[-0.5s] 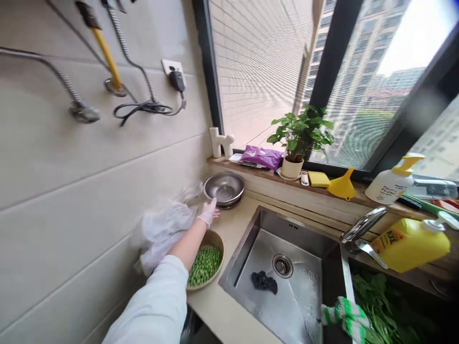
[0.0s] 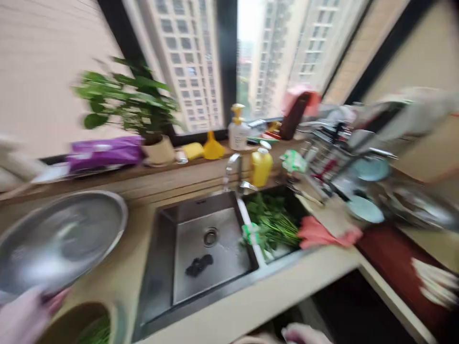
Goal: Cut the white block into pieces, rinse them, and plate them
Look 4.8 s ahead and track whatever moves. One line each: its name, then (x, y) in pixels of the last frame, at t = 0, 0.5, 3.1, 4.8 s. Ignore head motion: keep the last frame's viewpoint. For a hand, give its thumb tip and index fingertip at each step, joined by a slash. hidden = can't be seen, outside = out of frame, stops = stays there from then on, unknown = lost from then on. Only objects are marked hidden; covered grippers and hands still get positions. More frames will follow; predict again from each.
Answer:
white rice cake strips: (436, 283) (436, 283) (387, 279) (224, 213)
perforated steel colander: (212, 263) (375, 290) (415, 285) (225, 212)

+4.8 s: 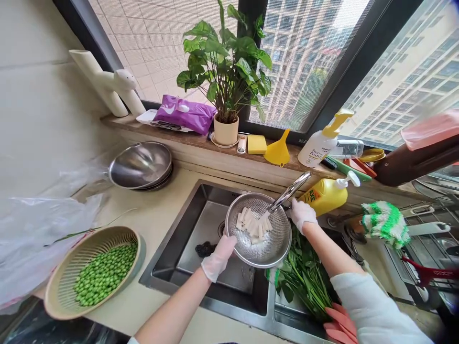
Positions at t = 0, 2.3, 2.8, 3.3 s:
white rice cake strips: (253, 225) (256, 246) (253, 223) (249, 211)
perforated steel colander: (258, 230) (256, 235) (264, 234) (249, 209)
left hand: (239, 239)/(238, 227) (235, 249)/(237, 238) (244, 244)/(242, 228) (238, 233)/(234, 222)
right hand: (287, 206)/(290, 204) (261, 255)/(256, 227) (249, 233)/(251, 213) (285, 212)/(279, 210)

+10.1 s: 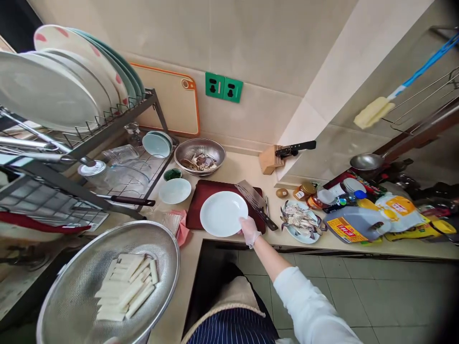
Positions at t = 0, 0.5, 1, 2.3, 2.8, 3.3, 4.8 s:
white rice cake strips: hidden (169, 252) (223, 208) (230, 214) (227, 216) (183, 257) (92, 296)
perforated steel colander: hidden (171, 248) (212, 202) hidden outside outside hidden
pale blue plate: (224, 213) (233, 213) (233, 213) (228, 213) (227, 212) (183, 251) (88, 305)
right hand: (238, 218)/(235, 220) (197, 246)/(192, 220) (204, 222)/(198, 207) (242, 215)/(242, 216) (234, 222)/(232, 210) (191, 257)/(191, 239) outside/(61, 327)

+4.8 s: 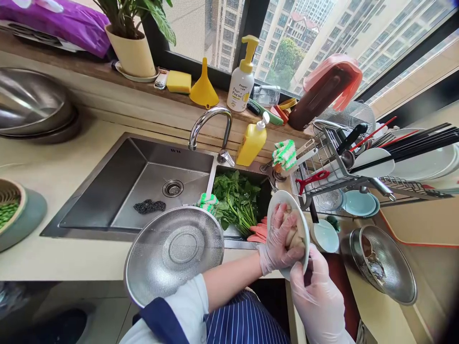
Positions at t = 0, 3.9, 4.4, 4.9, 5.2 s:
white rice cake strips: (293, 232) (388, 327) stops
perforated steel colander: (176, 256) (166, 191) stops
pale blue plate: (289, 232) (396, 333) stops
left hand: (303, 257)/(296, 215) (170, 192)/(171, 190) unknown

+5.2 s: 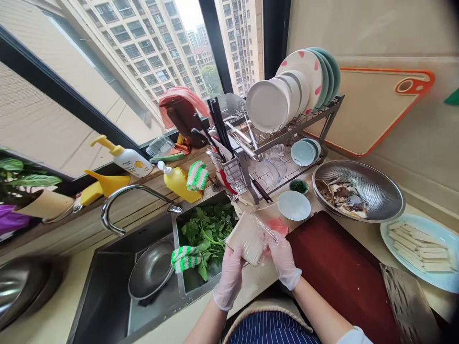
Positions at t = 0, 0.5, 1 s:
plastic packet of rice cakes: (249, 238) (221, 247) (215, 299)
left hand: (242, 241)/(240, 232) (224, 262)/(216, 248) (206, 303)/(211, 256)
right hand: (264, 233)/(261, 234) (223, 254)/(219, 248) unknown

